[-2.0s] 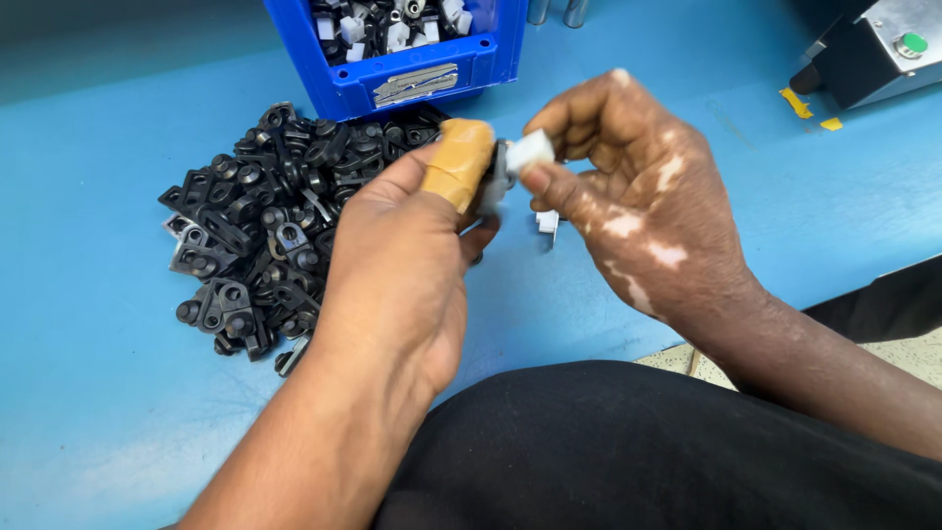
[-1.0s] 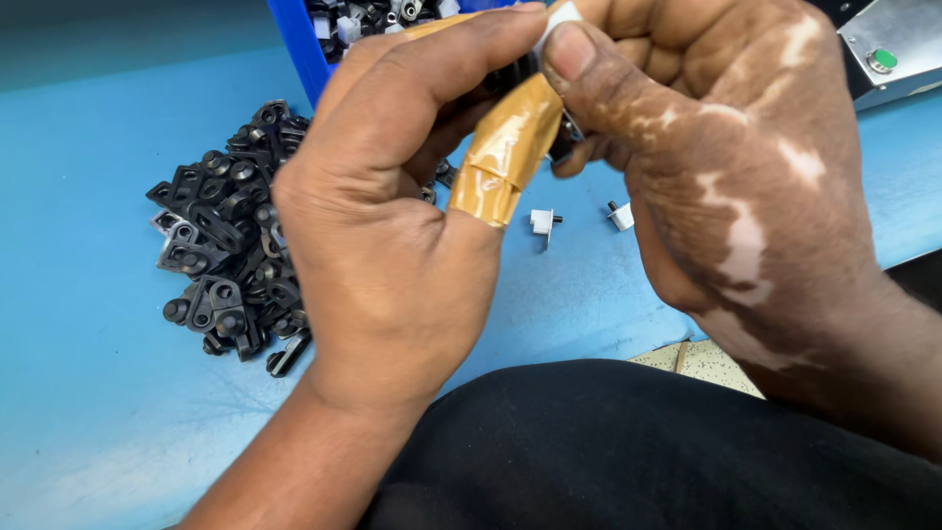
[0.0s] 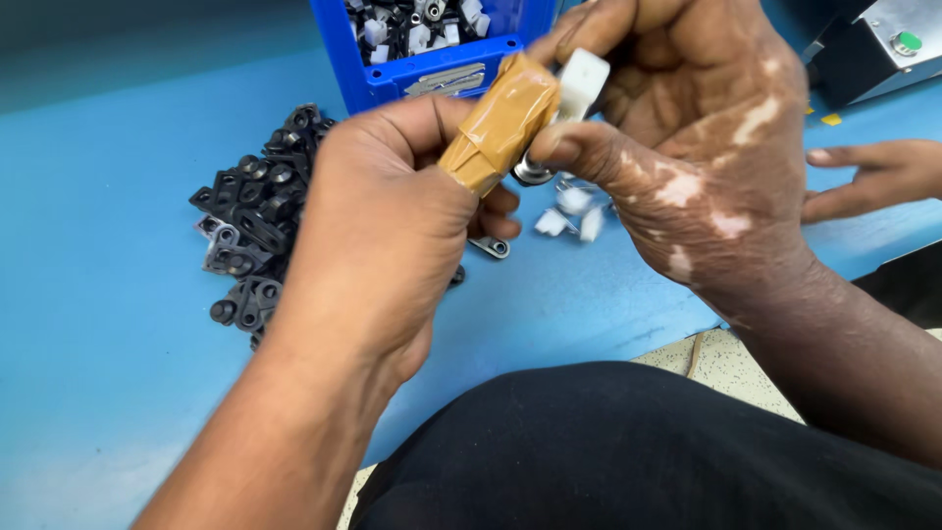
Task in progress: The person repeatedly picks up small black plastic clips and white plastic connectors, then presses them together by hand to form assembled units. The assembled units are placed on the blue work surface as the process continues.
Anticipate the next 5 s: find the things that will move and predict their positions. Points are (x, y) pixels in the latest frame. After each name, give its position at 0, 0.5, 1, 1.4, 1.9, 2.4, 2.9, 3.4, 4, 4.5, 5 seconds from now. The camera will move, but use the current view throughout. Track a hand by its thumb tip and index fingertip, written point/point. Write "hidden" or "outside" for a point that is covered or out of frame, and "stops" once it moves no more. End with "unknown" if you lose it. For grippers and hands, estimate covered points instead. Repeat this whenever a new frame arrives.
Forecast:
black plastic clip: (533, 165) (540, 85) (578, 11) (583, 13) (552, 46) (523, 77) (528, 68) (520, 70) hidden hidden hidden
white plastic connector: (580, 84) (611, 65) (613, 13) (616, 13) (646, 1) (562, 77) (543, 98) (535, 110) hidden hidden hidden
black plastic clip: hidden hidden hidden hidden hidden hidden hidden hidden hidden (429, 206) (519, 182)
white plastic connector: hidden (458, 316) (458, 316) (458, 316) (458, 316) (458, 316) (458, 316) (458, 316) (458, 316) (508, 206) (575, 162)
left hand: (525, 111)/(553, 119) (491, 120)/(537, 96) (517, 86)/(534, 98) (506, 93)/(537, 88) (529, 60)/(555, 54) (495, 57)/(522, 46) (483, 110)/(508, 106) (485, 143)/(496, 126) (435, 279)/(418, 253) (408, 212)/(422, 175) (483, 182)/(508, 166)
right hand: (549, 132)/(578, 46) (564, 94)/(597, 54) (557, 59)/outside (542, 53)/outside (568, 32)/(594, 17) (568, 106)/(566, 34) (523, 160)/(573, 82) (512, 167)/(551, 88) (485, 247)/(486, 217) (510, 227)/(525, 215) (560, 170)/(550, 117)

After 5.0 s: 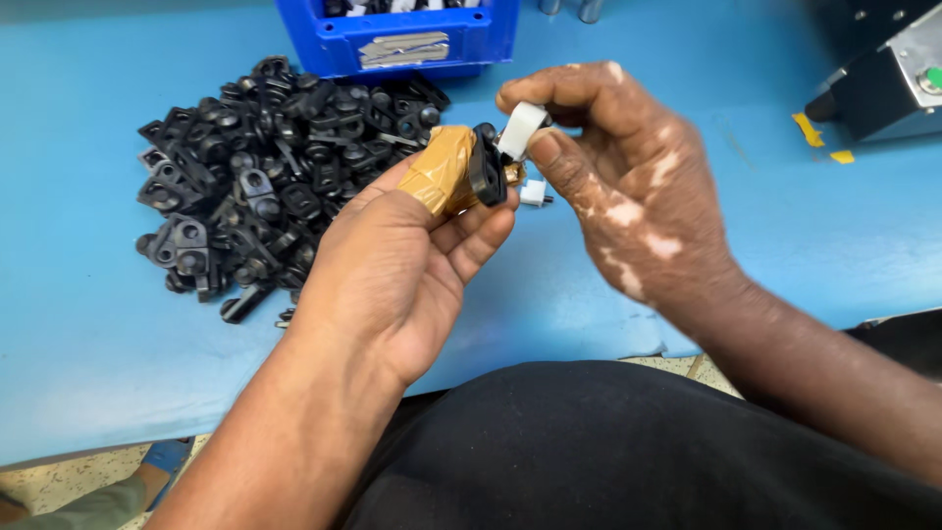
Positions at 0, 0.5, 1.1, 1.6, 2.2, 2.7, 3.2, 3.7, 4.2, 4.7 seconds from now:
black plastic clip: (487, 165) (463, 134) (443, 83) (465, 146) (489, 111) (508, 81) (513, 90) (435, 82) (458, 193) (458, 193)
white plastic connector: (521, 130) (511, 142) (464, 90) (481, 84) (540, 80) (539, 84) (510, 137) (414, 81) (449, 194) (449, 194)
black plastic clip: hidden hidden hidden hidden hidden hidden hidden hidden (434, 234) (496, 125)
white plastic connector: (461, 226) (461, 226) (461, 226) (461, 226) (461, 226) (461, 226) (461, 226) (461, 226) (496, 234) (564, 128)
left hand: (448, 161)/(477, 147) (439, 181)/(469, 161) (441, 138)/(424, 76) (449, 127)/(462, 69) (469, 73)/(473, 11) unknown
right hand: (521, 149)/(516, 90) (519, 149)/(524, 102) (491, 107)/(510, 50) (515, 103)/(533, 57) (529, 87)/(549, 59) (526, 126)/(562, 62) (492, 207)/(515, 151) (481, 191)/(472, 150) (506, 245)/(483, 217) (566, 151)/(561, 104)

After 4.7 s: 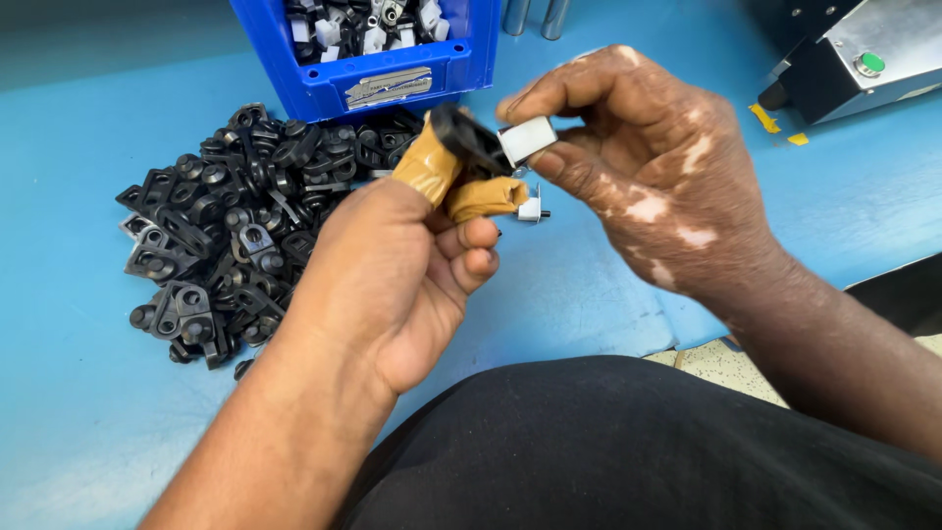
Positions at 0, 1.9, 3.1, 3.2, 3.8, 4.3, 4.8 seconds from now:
black plastic clip: (468, 140) (493, 94) hidden hidden hidden hidden hidden
white plastic connector: (527, 140) (525, 106) hidden hidden hidden hidden hidden
black plastic clip: (417, 249) (417, 249) (451, 225) (434, 222) (475, 207) (459, 169) (495, 153)
white plastic connector: (443, 217) (443, 217) (443, 217) (485, 243) (491, 178) hidden (459, 123)
right hand: (533, 161)/(526, 117) (523, 122)/(553, 53) (492, 237)/(463, 227) (502, 248)/(473, 234) (493, 191)/(504, 156) (499, 188)/(494, 133) (500, 96)/(519, 104)

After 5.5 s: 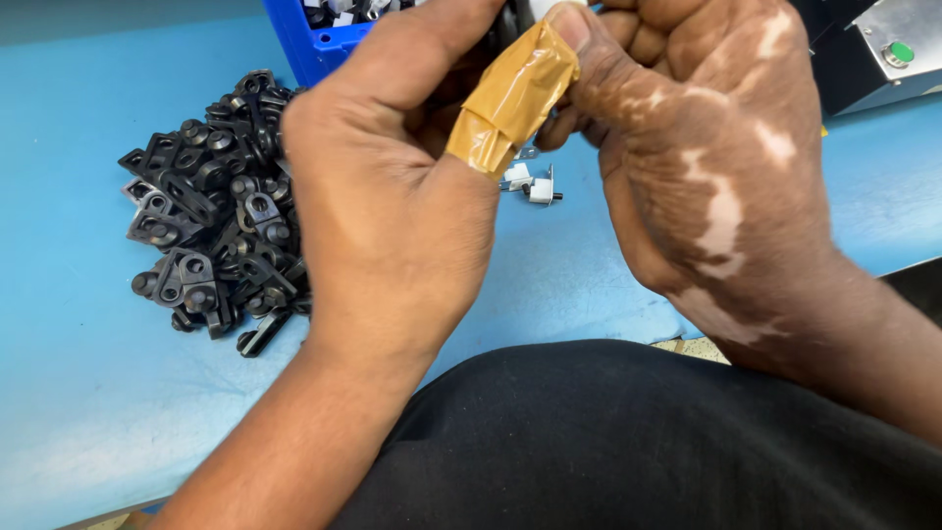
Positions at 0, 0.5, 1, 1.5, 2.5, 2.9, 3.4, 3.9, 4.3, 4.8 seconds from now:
black plastic clip: (509, 26) (512, 123) (522, 87) hidden hidden outside hidden hidden hidden hidden
black plastic clip: (428, 273) (428, 273) (428, 273) (428, 273) (428, 273) (428, 273) (428, 273) (441, 222) (419, 202) (476, 161)
white plastic connector: (517, 175) (517, 175) (517, 175) (517, 175) (517, 175) (517, 175) (517, 175) (517, 175) (462, 211) (491, 107)
left hand: (535, 77)/outside (480, 98)/(481, 37) (477, 59)/(494, 3) (483, 60)/outside (440, 70)/outside (447, 117)/(440, 7) (438, 271)/(417, 232) (420, 258)/(420, 214) (405, 226)/(417, 190) (444, 140)/(450, 117)
right hand: (552, 20)/(545, 42) (525, 86)/(549, 19) (549, 51)/outside (563, 41)/(573, 19) (488, 105)/(530, 36) (468, 122)/(521, 26) (482, 220)/(480, 154) (528, 82)/(535, 46) (479, 230)/(483, 193) (517, 150)/(507, 120)

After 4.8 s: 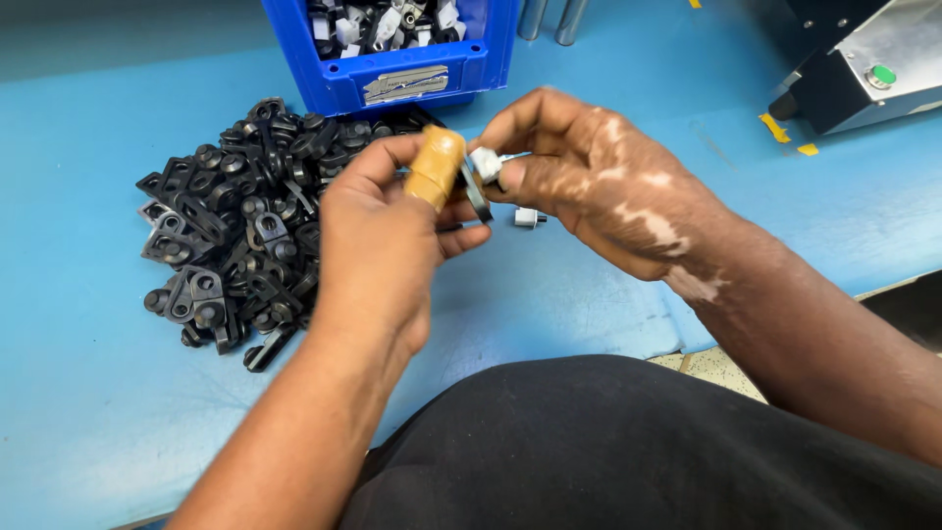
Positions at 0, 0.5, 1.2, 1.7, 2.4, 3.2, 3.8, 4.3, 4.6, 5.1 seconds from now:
black plastic clip: (475, 190) (504, 179) (479, 103) (511, 95) (527, 75) hidden hidden outside (705, 70) hidden
white plastic connector: (486, 163) (504, 146) (544, 109) (541, 88) (579, 25) (638, 17) outside (747, 13) hidden hidden
left hand: (446, 168)/(451, 145) (466, 185)/(478, 124) (451, 129)/(484, 111) (508, 122)/(503, 66) (519, 54)/outside (505, 35)/outside (516, 47)/outside (558, 54)/outside (542, 113)/(543, 75) (453, 231)/(447, 206)
right hand: (514, 177)/(504, 148) (502, 154)/(519, 147) (538, 132)/(545, 86) (563, 89)/(584, 64) (570, 99)/(610, 13) (582, 18)/(595, 28) (565, 60)/outside (623, 111)/(680, 31) (615, 159)/(656, 92) (609, 82)/(615, 43)

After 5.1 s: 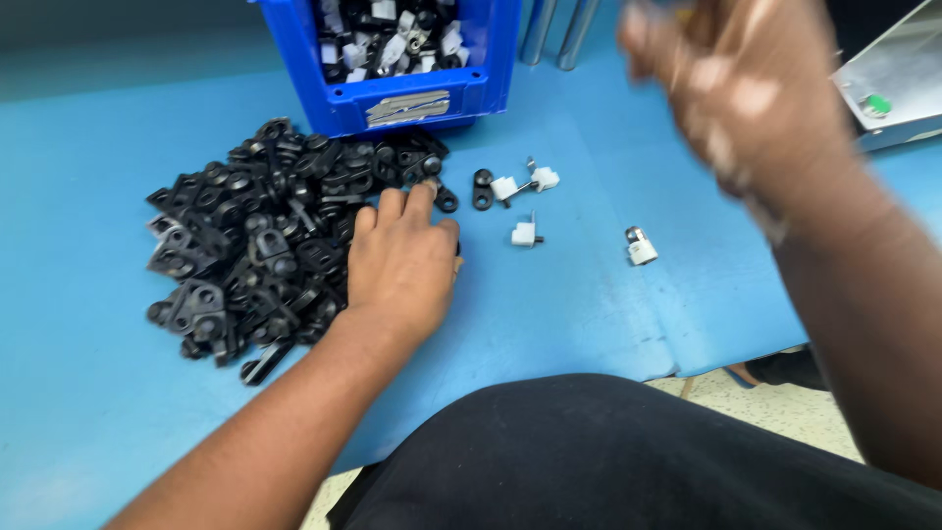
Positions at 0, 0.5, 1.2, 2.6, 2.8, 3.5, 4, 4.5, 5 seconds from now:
black plastic clip: hidden (508, 234) (521, 125) (512, 126) (506, 122) (542, 98) (564, 107) hidden hidden
white plastic connector: (640, 249) (623, 208) (563, 116) hidden hidden (551, 119) (536, 137) hidden hidden
black plastic clip: hidden hidden hidden hidden hidden hidden hidden (390, 202) (442, 219)
white plastic connector: hidden hidden hidden hidden hidden (487, 236) (487, 236) (487, 236) (503, 223)
left hand: (454, 253)/(449, 229) (492, 226)/(514, 207) (489, 116)/(524, 137) (455, 143)/(475, 77) (471, 87)/(486, 20) (520, 85)/outside (506, 138)/(535, 28) (403, 220)/(396, 188) (425, 199)/(435, 175)
right hand: (604, 119)/(611, 81) (608, 230)/(593, 216) (577, 143)/(599, 82) (571, 135)/(580, 91) (561, 128)/(577, 94) (557, 160)/(597, 94) (520, 189)/(607, 108) (547, 115)/(549, 61) (515, 241)/(493, 213)

